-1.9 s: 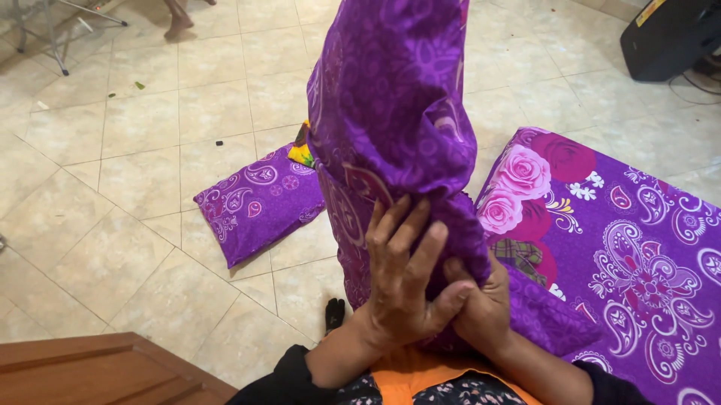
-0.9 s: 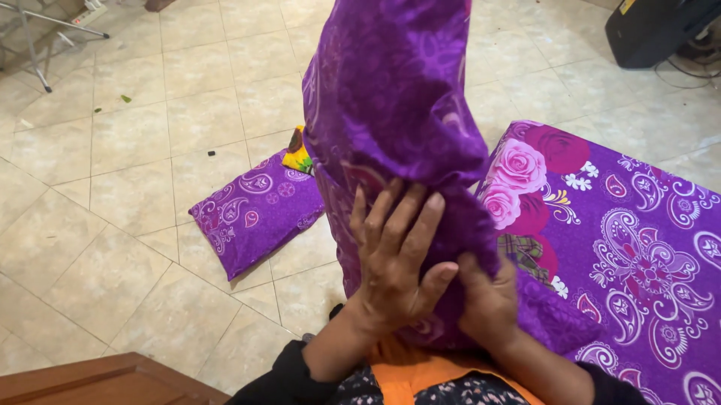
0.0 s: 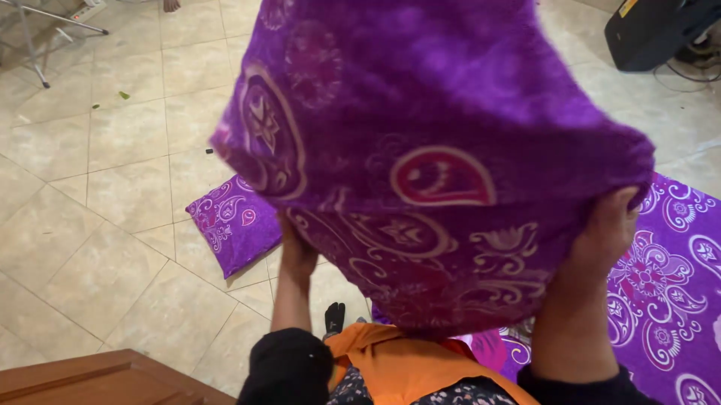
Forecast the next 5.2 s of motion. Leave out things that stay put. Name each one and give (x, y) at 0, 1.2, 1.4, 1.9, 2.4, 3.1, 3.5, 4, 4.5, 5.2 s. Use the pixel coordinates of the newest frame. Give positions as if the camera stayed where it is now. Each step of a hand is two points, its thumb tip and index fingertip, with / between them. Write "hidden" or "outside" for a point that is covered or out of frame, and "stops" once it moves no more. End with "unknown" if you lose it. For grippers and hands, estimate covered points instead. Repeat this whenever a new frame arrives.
purple paisley pillow: (434, 169) (373, 236) (378, 260) (387, 265) (408, 243) (388, 297) (386, 290) (385, 288) (387, 291) (384, 286)
left hand: (276, 213)/(312, 188) (370, 244)/(350, 227) (385, 267)/(366, 256) (369, 251)/(360, 256) (351, 255)/(349, 256) (368, 250)/(360, 247) (341, 250)/(338, 241) (348, 233)/(347, 230) (351, 220)/(348, 224) (358, 234)/(358, 242)
right hand: (630, 189)/(601, 170) (396, 244)/(459, 133) (405, 219)/(437, 182) (359, 288)/(382, 256) (304, 311)/(327, 270) (358, 234)/(364, 243) (361, 245)/(350, 235) (365, 252)/(366, 251) (366, 246)/(364, 247) (376, 242)/(378, 238)

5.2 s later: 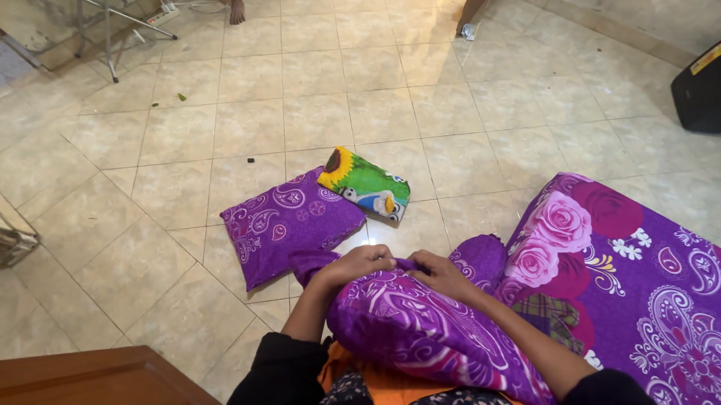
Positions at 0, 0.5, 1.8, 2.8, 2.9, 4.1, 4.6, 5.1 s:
purple paisley pillow: (411, 321) (416, 320) (416, 323) (396, 304) (395, 304) (391, 284) (313, 316) (344, 295)
left hand: (394, 264)/(391, 271) (372, 265)/(359, 265) (358, 261)/(364, 246) (385, 280)/(389, 268) (387, 275)/(385, 274) (330, 253)/(329, 279) (379, 284)/(361, 305) (405, 286)/(379, 302)
right hand: (409, 273)/(410, 268) (413, 275)/(413, 281) (408, 292)/(402, 283) (413, 321)/(420, 279) (410, 327)/(419, 276) (467, 235)/(469, 227) (369, 335)/(369, 268) (399, 305)/(392, 302)

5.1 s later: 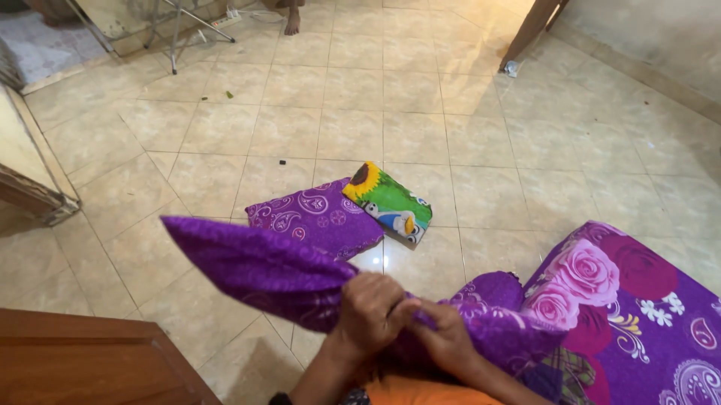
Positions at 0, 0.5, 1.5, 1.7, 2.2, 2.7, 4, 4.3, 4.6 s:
purple paisley pillow: (355, 298) (388, 299) (360, 284) (377, 280) (465, 222) (499, 257) (426, 249) (410, 223) (371, 179)
left hand: (417, 298)/(389, 310) (381, 259)/(363, 273) (384, 258)/(352, 280) (401, 263)/(373, 277) (430, 280)/(428, 220) (396, 246)/(398, 244) (345, 182)/(347, 175) (353, 176)/(339, 193) (363, 169)/(337, 187)
right hand: (406, 318)/(401, 314) (435, 307)/(438, 317) (386, 316)/(393, 289) (410, 298)/(410, 280) (518, 234)/(498, 228) (529, 253)/(524, 245) (479, 347)/(482, 308) (471, 304)/(480, 280) (463, 265)/(505, 204)

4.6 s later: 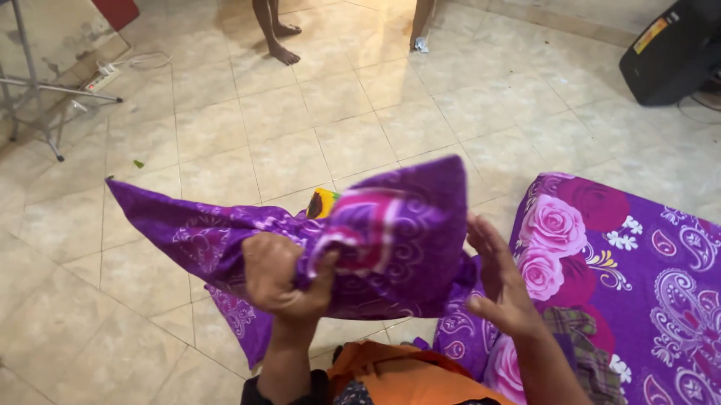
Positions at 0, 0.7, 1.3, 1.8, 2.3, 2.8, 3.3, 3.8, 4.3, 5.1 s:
purple paisley pillow: (338, 253) (359, 262) (351, 258) (333, 263) (294, 278) (349, 272) (352, 262) (353, 263) (345, 272) (382, 233)
left hand: (326, 249)/(305, 274) (351, 252)/(318, 254) (421, 343)/(395, 244) (405, 305)/(363, 292) (307, 260)/(292, 240) (261, 225)/(211, 210) (389, 268)/(379, 244) (388, 265)/(380, 243) (366, 271)/(346, 238) (425, 290)/(424, 254)
right hand: (465, 302)/(479, 218) (400, 327)/(420, 269) (400, 331)/(413, 277) (383, 337)/(393, 285) (380, 321)/(403, 256) (382, 322)/(392, 294) (396, 316)/(403, 294) (388, 319)/(398, 298) (381, 318)/(390, 292) (417, 285)/(430, 252)

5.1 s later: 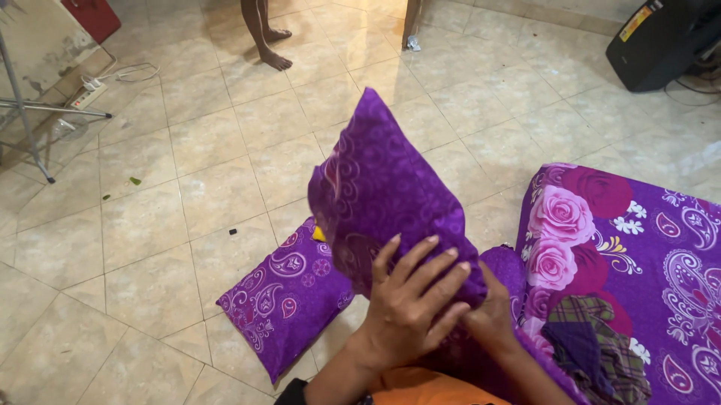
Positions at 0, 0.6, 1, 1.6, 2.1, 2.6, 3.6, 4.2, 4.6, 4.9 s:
purple paisley pillow: (411, 247) (403, 286) (385, 278) (454, 217) (542, 200) (520, 224) (517, 226) (402, 272) (405, 291) (415, 295)
left hand: (467, 305)/(463, 269) (465, 300)/(430, 297) (423, 282)/(386, 303) (446, 269)/(415, 227) (502, 284)/(481, 227) (543, 331)/(512, 246) (471, 248)/(459, 234) (438, 251)/(423, 241) (470, 312)/(482, 295) (465, 320)/(474, 295)
right hand: (447, 297)/(457, 263) (426, 332)/(437, 295) (428, 360)/(432, 265) (495, 251)/(502, 236) (623, 178)/(600, 176) (554, 188)/(549, 184) (566, 172)/(559, 170) (523, 225)/(457, 233) (507, 260)/(469, 264) (481, 287)/(477, 282)

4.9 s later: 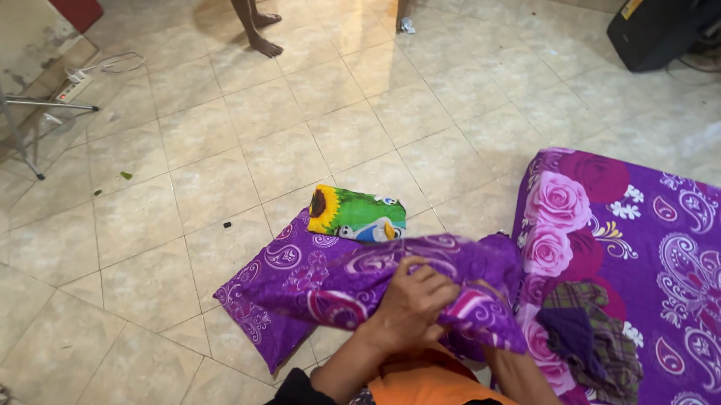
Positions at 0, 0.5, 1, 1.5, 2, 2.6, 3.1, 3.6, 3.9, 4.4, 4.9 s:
purple paisley pillow: (400, 290) (503, 231) (530, 277) (529, 315) (520, 327) (464, 303) (432, 317) outside outside outside outside
left hand: (448, 318)/(456, 292) (410, 255)/(394, 231) (440, 267)/(430, 240) (547, 382)/(587, 346) outside/(579, 401) (470, 360)/(515, 311) (427, 383)/(439, 377) outside outside outside outside
right hand: (469, 281)/(466, 275) (524, 250)/(526, 244) (560, 294)/(570, 286) (586, 357)/(582, 351) (572, 350)/(567, 350) (530, 326)/(521, 320) (477, 388)/(472, 385) outside outside outside outside

